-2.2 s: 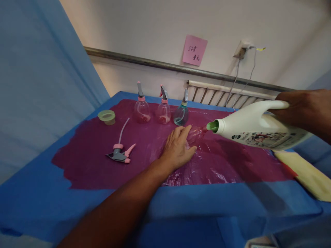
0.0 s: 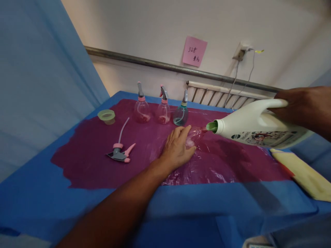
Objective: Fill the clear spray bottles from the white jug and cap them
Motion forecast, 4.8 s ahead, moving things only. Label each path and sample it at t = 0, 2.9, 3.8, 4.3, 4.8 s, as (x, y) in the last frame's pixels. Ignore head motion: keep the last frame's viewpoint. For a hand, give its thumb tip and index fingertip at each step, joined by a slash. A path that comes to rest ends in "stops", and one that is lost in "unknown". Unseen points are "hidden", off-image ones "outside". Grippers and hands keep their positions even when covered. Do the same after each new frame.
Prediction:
pink and grey spray head: (119, 154) (120, 160) (219, 78) (219, 101) (202, 119)
left hand: (192, 147)/(191, 127) (195, 153)/(188, 130) (194, 147)/(187, 129) stops
right hand: (271, 110)/(280, 110) (125, 157)/(121, 159) (197, 85)/(203, 80) (206, 107)/(214, 103) (193, 128)/(199, 128)

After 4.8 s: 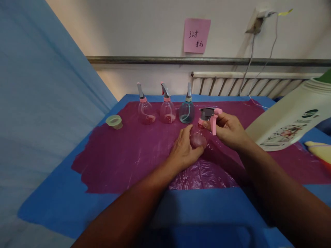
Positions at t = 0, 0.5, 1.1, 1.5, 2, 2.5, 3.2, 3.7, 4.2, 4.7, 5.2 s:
pink and grey spray head: (209, 115) (208, 117) (204, 120) (201, 119) (200, 117) (198, 112) (202, 111) stops
left hand: (204, 145)/(195, 126) (204, 146)/(195, 125) (204, 146)/(196, 119) (202, 145)/(199, 118) (203, 145)/(197, 118) stops
right hand: (198, 127)/(206, 126) (200, 128)/(204, 128) (201, 126)/(200, 120) (197, 127)/(203, 121) (203, 124)/(206, 104) (196, 126)/(204, 105) (197, 124)/(205, 106) (203, 124)/(210, 101) (202, 125)/(210, 100) (201, 125)/(208, 101) (200, 125)/(206, 109)

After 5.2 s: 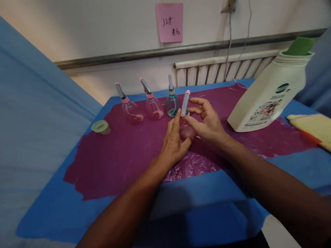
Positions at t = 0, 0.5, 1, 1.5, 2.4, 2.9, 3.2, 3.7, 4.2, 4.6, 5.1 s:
clear pink bottle: (187, 130) (187, 129) (201, 107) (201, 105) (201, 99) stops
pink and grey spray head: (186, 104) (186, 106) (204, 81) stops
clear teal bottle: (173, 106) (173, 106) (173, 106) (173, 106) (175, 110) (185, 129) stops
green and grey spray head: (171, 85) (171, 85) (171, 85) (171, 85) (176, 86) (186, 106) (187, 106) (185, 107) stops
left hand: (191, 137)/(180, 109) (194, 138)/(177, 111) (190, 138)/(182, 117) (190, 140)/(187, 123) (186, 135)/(183, 120) (192, 135)/(180, 114) (194, 134)/(183, 117) (193, 134)/(183, 118) (192, 134)/(182, 116) (192, 134)/(175, 110) (193, 134)/(176, 110)
right hand: (183, 118)/(188, 101) (180, 123)/(186, 111) (198, 94)/(204, 87) unknown

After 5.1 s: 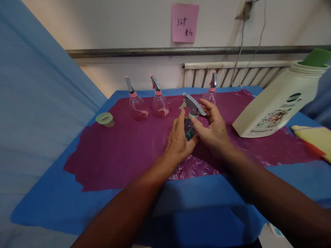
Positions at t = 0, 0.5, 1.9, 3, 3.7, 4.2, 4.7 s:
white jug with green spout: (277, 103) (277, 103) (277, 103) (277, 103) (271, 104) (273, 105) (265, 106)
clear teal bottle: (190, 128) (190, 128) (197, 130) hidden (189, 128) stops
green and grey spray head: (193, 105) (194, 104) (118, 161) (108, 156) stops
left hand: (198, 134)/(184, 109) (198, 135)/(184, 109) (205, 142)/(197, 118) unknown
right hand: (192, 120)/(198, 100) (194, 121)/(200, 98) (134, 154)/(121, 159) (167, 153)/(155, 149) (277, 109)/(283, 106) (280, 104)/(281, 102) unknown

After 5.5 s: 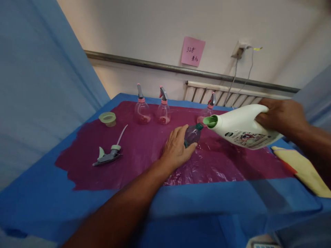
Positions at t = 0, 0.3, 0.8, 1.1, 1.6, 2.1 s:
white jug with green spout: (243, 127) (247, 126) (249, 126) (250, 125) stops
right hand: (258, 114)/(258, 111) (260, 113)/(261, 110) (257, 112)/(262, 110) (260, 111)/(264, 108) (262, 110)/(267, 108) (262, 109)/(269, 108)

